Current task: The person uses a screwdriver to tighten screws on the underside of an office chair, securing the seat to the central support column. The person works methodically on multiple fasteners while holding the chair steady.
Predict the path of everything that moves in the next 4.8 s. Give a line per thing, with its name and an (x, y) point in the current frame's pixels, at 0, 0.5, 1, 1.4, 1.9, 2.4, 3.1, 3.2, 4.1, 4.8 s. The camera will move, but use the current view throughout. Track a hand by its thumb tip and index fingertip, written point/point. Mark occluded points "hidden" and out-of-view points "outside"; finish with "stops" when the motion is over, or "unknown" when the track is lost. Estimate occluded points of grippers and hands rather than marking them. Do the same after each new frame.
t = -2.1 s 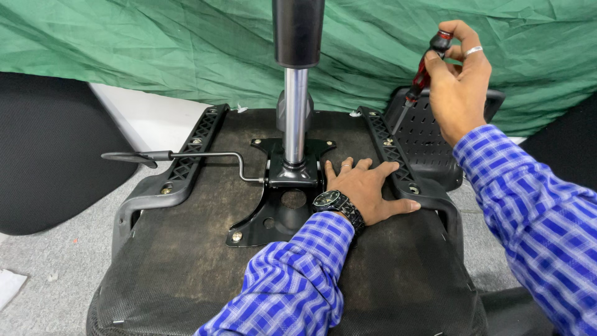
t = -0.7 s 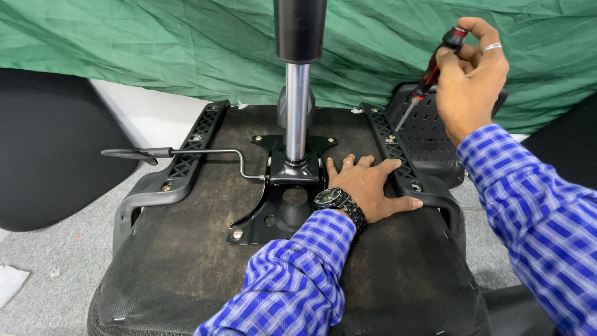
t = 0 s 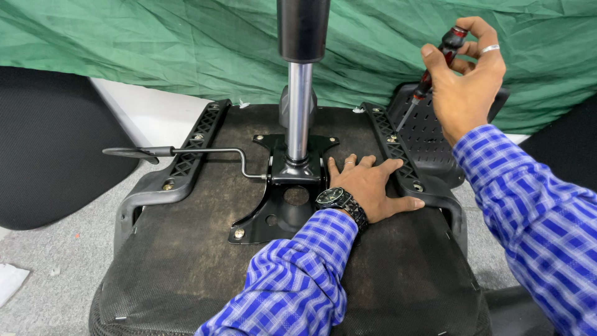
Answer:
left hand: (422, 210)/(398, 162) (422, 209)/(398, 162) (422, 210)/(398, 162) (423, 211)/(398, 162) (422, 211)/(398, 163) (421, 211)/(398, 162) (421, 211)/(398, 163) (421, 212)/(399, 163) (417, 192)/(389, 155) (422, 210)/(403, 167)
right hand: (432, 56)/(457, 28) (437, 57)/(463, 27) (439, 57)/(463, 21) (444, 51)/(461, 19) (438, 51)/(456, 19) (443, 55)/(468, 24) (448, 58)/(465, 23) (447, 55)/(463, 21) (443, 59)/(462, 24) (445, 52)/(457, 25)

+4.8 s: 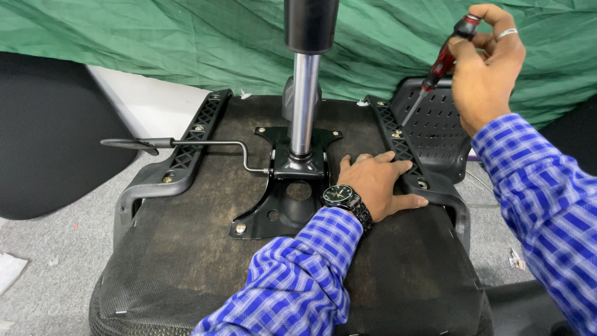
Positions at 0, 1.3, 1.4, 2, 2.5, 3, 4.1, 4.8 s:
left hand: (426, 206)/(408, 162) (423, 203)/(412, 179) (424, 204)/(413, 179) (427, 190)/(379, 161) (426, 189)/(380, 165) (424, 192)/(393, 164) (433, 218)/(412, 175) (424, 182)/(415, 179)
right hand: (457, 44)/(470, 15) (453, 41)/(465, 10) (451, 38)/(462, 3) (440, 44)/(466, 11) (438, 40)/(461, 11) (443, 34)/(462, 13) (463, 45)/(480, 14) (453, 47)/(479, 17)

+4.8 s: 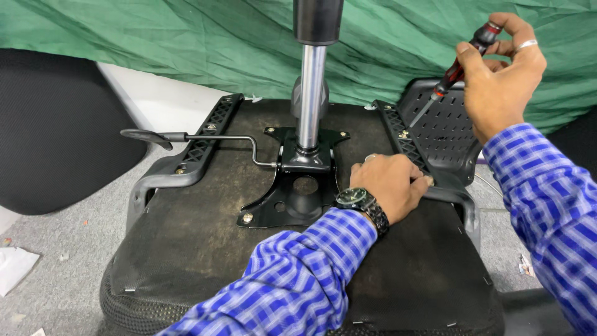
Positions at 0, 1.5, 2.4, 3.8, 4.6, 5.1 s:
red and black screwdriver: (451, 77) (458, 66) (390, 141) (385, 155) (390, 165) (390, 162)
left hand: (432, 183)/(422, 180) (422, 185)/(411, 161) (409, 141)/(387, 129) (401, 147)/(384, 152) (410, 187)/(376, 166) (408, 186)/(377, 166)
right hand: (463, 48)/(490, 18) (475, 46)/(504, 8) (437, 134)/(423, 142) (399, 137)/(406, 131) (403, 136)/(407, 134) (417, 128)/(409, 121)

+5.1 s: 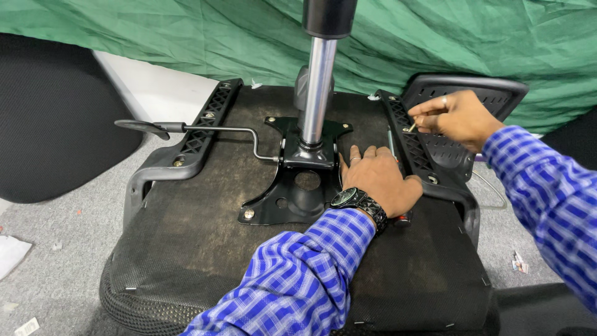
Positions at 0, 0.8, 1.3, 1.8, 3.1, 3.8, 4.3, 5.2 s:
small metal screw: (412, 126) (428, 121) (438, 117) (430, 121) (444, 126) (553, 293) outside hidden
left hand: (412, 179)/(381, 158) (413, 179)/(381, 158) (413, 180)/(381, 159) (412, 178)/(382, 158) (411, 177)/(382, 162) (415, 171)/(389, 156) (405, 166)/(381, 159) (405, 166)/(378, 153)
right hand: (421, 121)/(413, 114) (436, 110)/(428, 101) (443, 117)/(435, 108) (433, 121)/(425, 114) (458, 117)/(450, 114) (565, 298)/(551, 295) outside (417, 150)/(434, 137)

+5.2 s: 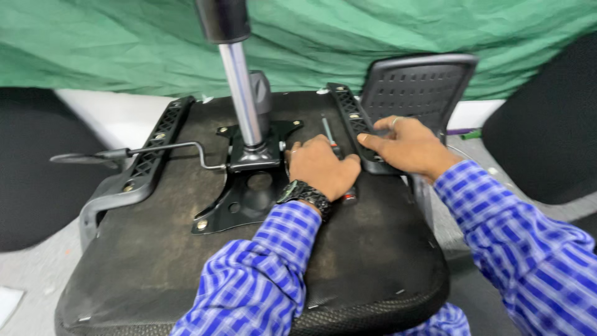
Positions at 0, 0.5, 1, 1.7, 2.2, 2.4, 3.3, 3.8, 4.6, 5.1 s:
red and black screwdriver: (336, 151) (339, 150) (339, 136) (317, 115) (348, 118) (341, 124) (445, 67) (411, 58) (395, 31) (353, 32)
left hand: (353, 157)/(329, 149) (353, 155)/(330, 151) (348, 140)/(339, 131) (328, 109)/(336, 131) (321, 110)/(297, 99) (268, 84)/(224, 77) (254, 35)/(250, 76) (263, 43)/(263, 82) (256, 42)/(260, 79) (259, 42)/(260, 84)
right hand: (362, 140)/(381, 125) (347, 142)/(365, 156) (353, 142)/(368, 159) (345, 130)/(349, 116) (347, 127)/(337, 139) (335, 134)/(340, 151) (449, 61)/(436, 89) (422, 62)/(435, 56) (410, 10)/(432, 1) (357, 8)/(383, 0)

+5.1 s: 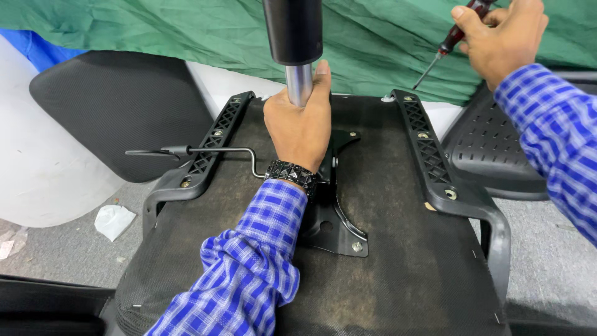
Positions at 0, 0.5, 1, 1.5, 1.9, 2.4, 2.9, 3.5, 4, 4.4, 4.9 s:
red and black screwdriver: (451, 41) (447, 46) (443, 43) (435, 37) (435, 35) (440, 37) stops
black office chair seat with column and armrests: (310, 200) (309, 204) (308, 207) (306, 205) (305, 207) (304, 209) (304, 211) stops
right hand: (462, 11)/(504, 0) (452, 23)/outside (445, 22)/outside (431, 15)/outside (432, 16)/outside (439, 17)/outside (441, 18)/outside (439, 17)/outside (441, 21)/outside (441, 20)/outside (440, 12)/outside

